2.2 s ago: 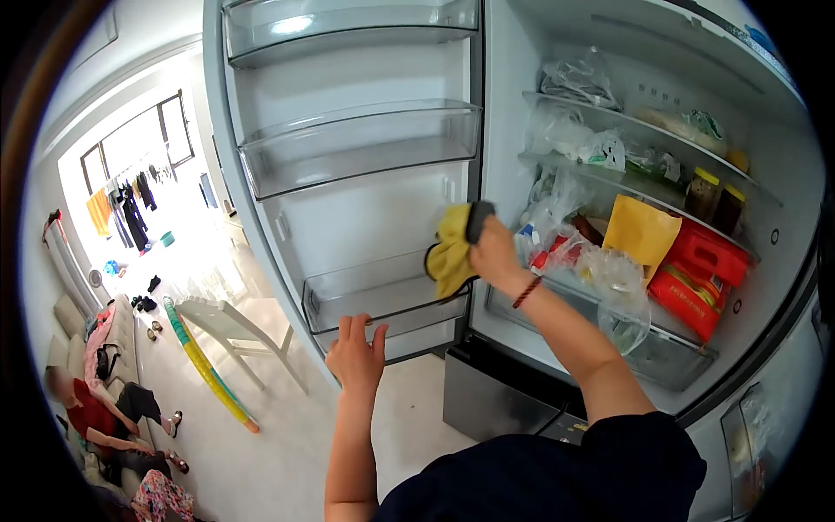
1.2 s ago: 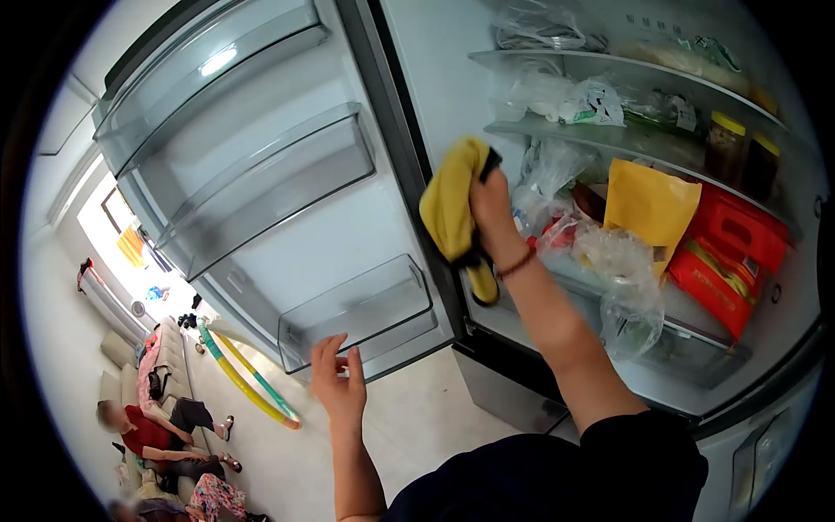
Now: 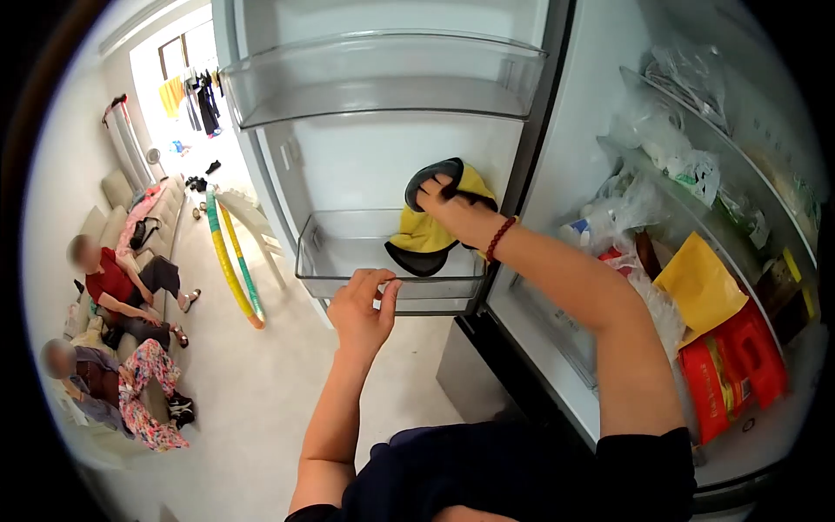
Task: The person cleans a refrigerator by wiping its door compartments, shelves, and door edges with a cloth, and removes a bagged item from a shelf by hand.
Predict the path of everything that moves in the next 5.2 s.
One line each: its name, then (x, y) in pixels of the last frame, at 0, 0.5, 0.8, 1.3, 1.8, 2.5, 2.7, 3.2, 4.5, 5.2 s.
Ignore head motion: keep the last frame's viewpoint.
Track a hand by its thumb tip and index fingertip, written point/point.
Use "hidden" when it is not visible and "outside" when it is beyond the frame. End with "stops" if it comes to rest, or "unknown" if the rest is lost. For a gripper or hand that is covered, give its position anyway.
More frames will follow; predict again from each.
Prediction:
yellow and black cleaning cloth: (437, 219) (363, 230) (313, 233) (450, 225) (339, 233) (350, 214) (419, 211) (362, 213) (419, 232) (337, 241)
refrigerator door with empty clear bins: (381, 130) (392, 137) (392, 137) (392, 138) (389, 126) (392, 132) (391, 131) (394, 126) (395, 133) (390, 145)
left hand: (397, 282)/(391, 280) (370, 250)/(347, 222) (313, 220)/(294, 201) (450, 239)/(459, 236) (335, 224)/(338, 221) (342, 210)/(349, 192) (408, 217)/(411, 201) (369, 213)/(361, 201) (406, 245)/(405, 237) (327, 239)/(325, 231)
right hand: (436, 204)/(426, 195) (364, 231)/(366, 216) (454, 252)/(450, 245) (451, 308)/(452, 278) (449, 310)/(448, 277) (443, 312)/(440, 278) (438, 311)/(441, 288) (439, 313)/(443, 294) (441, 316)/(443, 296) (453, 313)/(461, 301)

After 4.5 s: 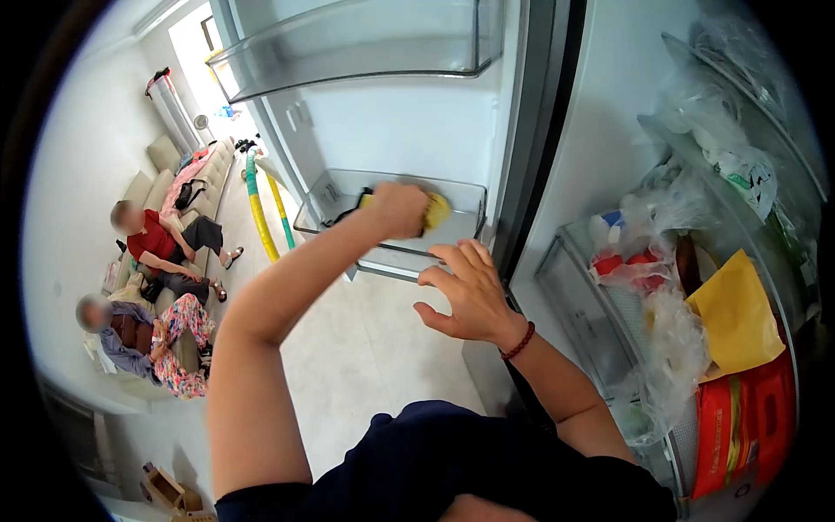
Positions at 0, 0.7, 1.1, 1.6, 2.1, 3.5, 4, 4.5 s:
yellow and black cleaning cloth: (428, 209) (339, 214) (357, 199) (293, 237) (322, 305) (300, 215) (349, 295) (320, 336)
refrigerator door with empty clear bins: (385, 104) (379, 118) (383, 112) (396, 126) (395, 122) (391, 106) (386, 107) (400, 125)
left hand: (412, 222)/(412, 213) (328, 212)/(328, 204) (348, 190)/(356, 176) (282, 237)/(290, 229) (292, 289)/(306, 281) (307, 216)/(304, 209) (349, 288)/(347, 284) (292, 321)/(311, 308)
right hand: (424, 305)/(428, 283) (437, 304)/(446, 291) (435, 306)/(443, 293) (434, 308)/(436, 295) (432, 306)/(434, 295) (427, 298)/(426, 282) (430, 297)/(432, 283) (417, 364)/(407, 347)

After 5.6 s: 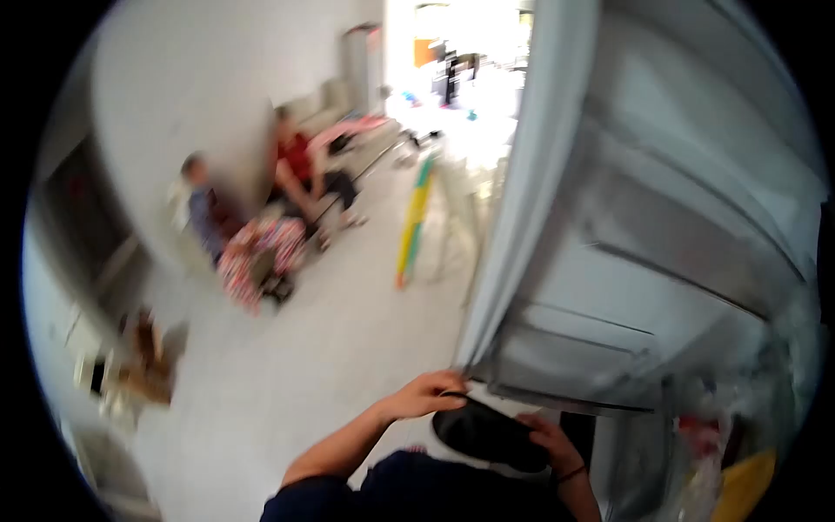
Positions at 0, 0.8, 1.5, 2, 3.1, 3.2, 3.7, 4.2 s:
yellow and black cleaning cloth: (487, 435) (519, 425) (601, 5) (574, 54) outside (531, 5) (459, 294) (438, 306)
refrigerator door with empty clear bins: (626, 248) (626, 248) (604, 305) (607, 230) (612, 206) (600, 222) (564, 228) (565, 245)
left hand: (458, 403)/(455, 402) (442, 479)/(516, 411) (512, 306)/(479, 215) (484, 215)/(500, 199) (479, 248)/(496, 228) (478, 246)/(496, 227) (447, 211)/(501, 224) (428, 221)/(473, 226)
right hand: (520, 433)/(514, 425) (506, 462)/(508, 440) unknown

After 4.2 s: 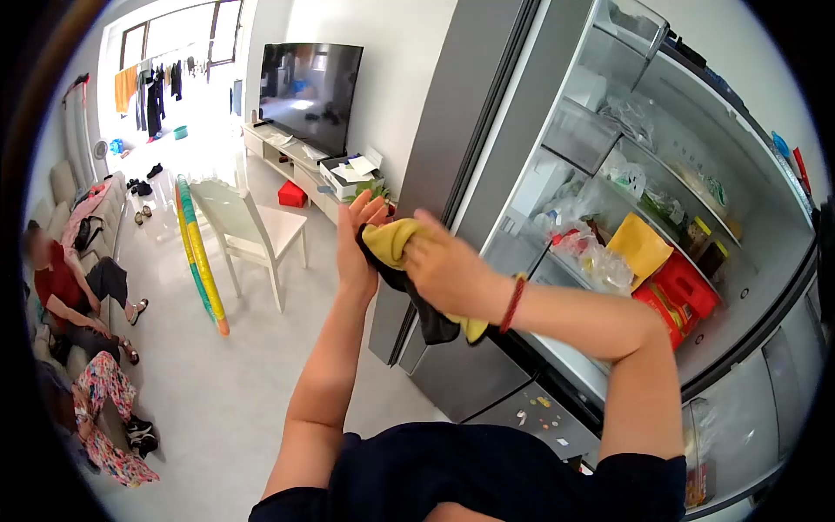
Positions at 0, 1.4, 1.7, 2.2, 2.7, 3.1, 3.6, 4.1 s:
yellow and black cleaning cloth: (411, 268) (459, 66) (382, 260) (380, 213) (379, 289) (367, 338) (369, 301) (366, 335)
refrigerator door with empty clear bins: (502, 163) (469, 155) (457, 169) (451, 151) (455, 188) (449, 211) (453, 216) (451, 221)
left hand: (338, 206)/(370, 192) (453, 92)/(448, 47) (396, 291)/(383, 257) (376, 223)/(360, 198) (382, 296)/(371, 284) (371, 342)/(361, 334) (385, 311)/(368, 299) (363, 331)/(359, 326)
right hand: (425, 272)/(422, 252) (528, 100)/(530, 46) (478, 236)/(483, 196) (423, 221)/(438, 190) (439, 232)/(450, 195) (449, 233)/(460, 202) (458, 238)/(468, 204) (454, 235)/(466, 207)

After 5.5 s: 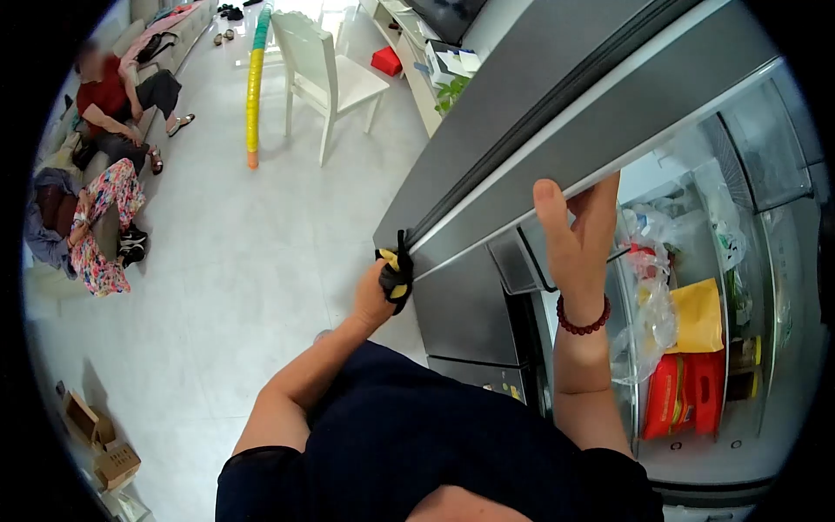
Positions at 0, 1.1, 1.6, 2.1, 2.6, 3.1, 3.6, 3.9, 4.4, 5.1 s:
yellow and black cleaning cloth: (395, 273) hidden hidden (469, 250) (462, 227) (428, 185) (424, 173) (422, 164) (422, 170) (415, 172)
refrigerator door with empty clear bins: (574, 144) (688, 70) (710, 114) (668, 101) (642, 73) (617, 3) (608, 14) (592, 11) (585, 7) (601, 39)
right hand: (541, 185)/(578, 142) (540, 189)/(565, 169) (593, 193)/(691, 133) (493, 223)/(511, 167) (471, 181)/(495, 126) (437, 146)/(449, 94) (429, 124)/(447, 96) (426, 121)/(440, 107) (416, 129)/(434, 124) (414, 129)/(429, 125)

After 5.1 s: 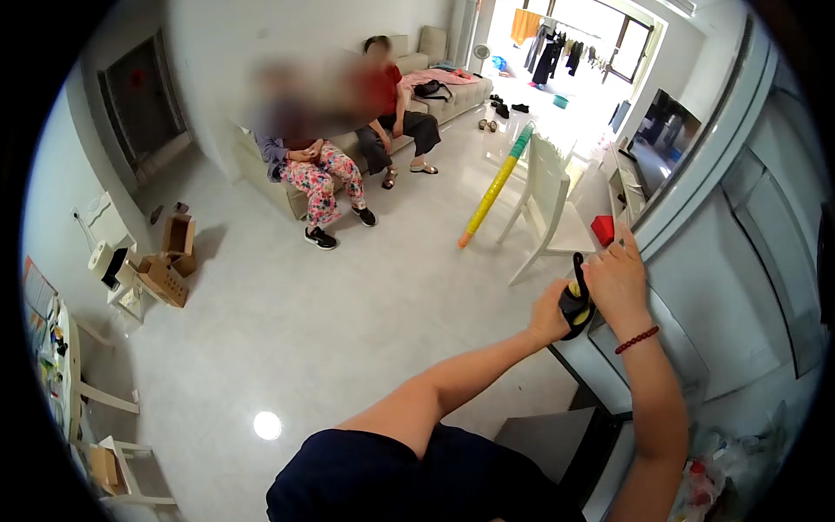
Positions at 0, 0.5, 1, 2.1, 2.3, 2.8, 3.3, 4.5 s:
yellow and black cleaning cloth: (575, 303) (572, 305) (558, 302) (568, 301) (563, 317) (536, 328) (529, 327) (575, 384)
refrigerator door with empty clear bins: (724, 235) (733, 255) (731, 251) (706, 278) (740, 267) (738, 245) (732, 268) (689, 293)
left hand: (584, 308)/(573, 288) (581, 313)/(572, 291) (562, 279)/(564, 277) (580, 307)/(579, 282) (574, 323)/(574, 301) (550, 337)/(547, 316) (545, 334)/(538, 323) (579, 354)/(579, 353)
right hand: (589, 264)/(599, 268) (591, 266)/(600, 269) (591, 268)/(602, 273) (595, 269)/(598, 272) (594, 266)/(597, 271) (594, 265)/(599, 269) (594, 266)/(599, 273) (603, 388)/(599, 376)

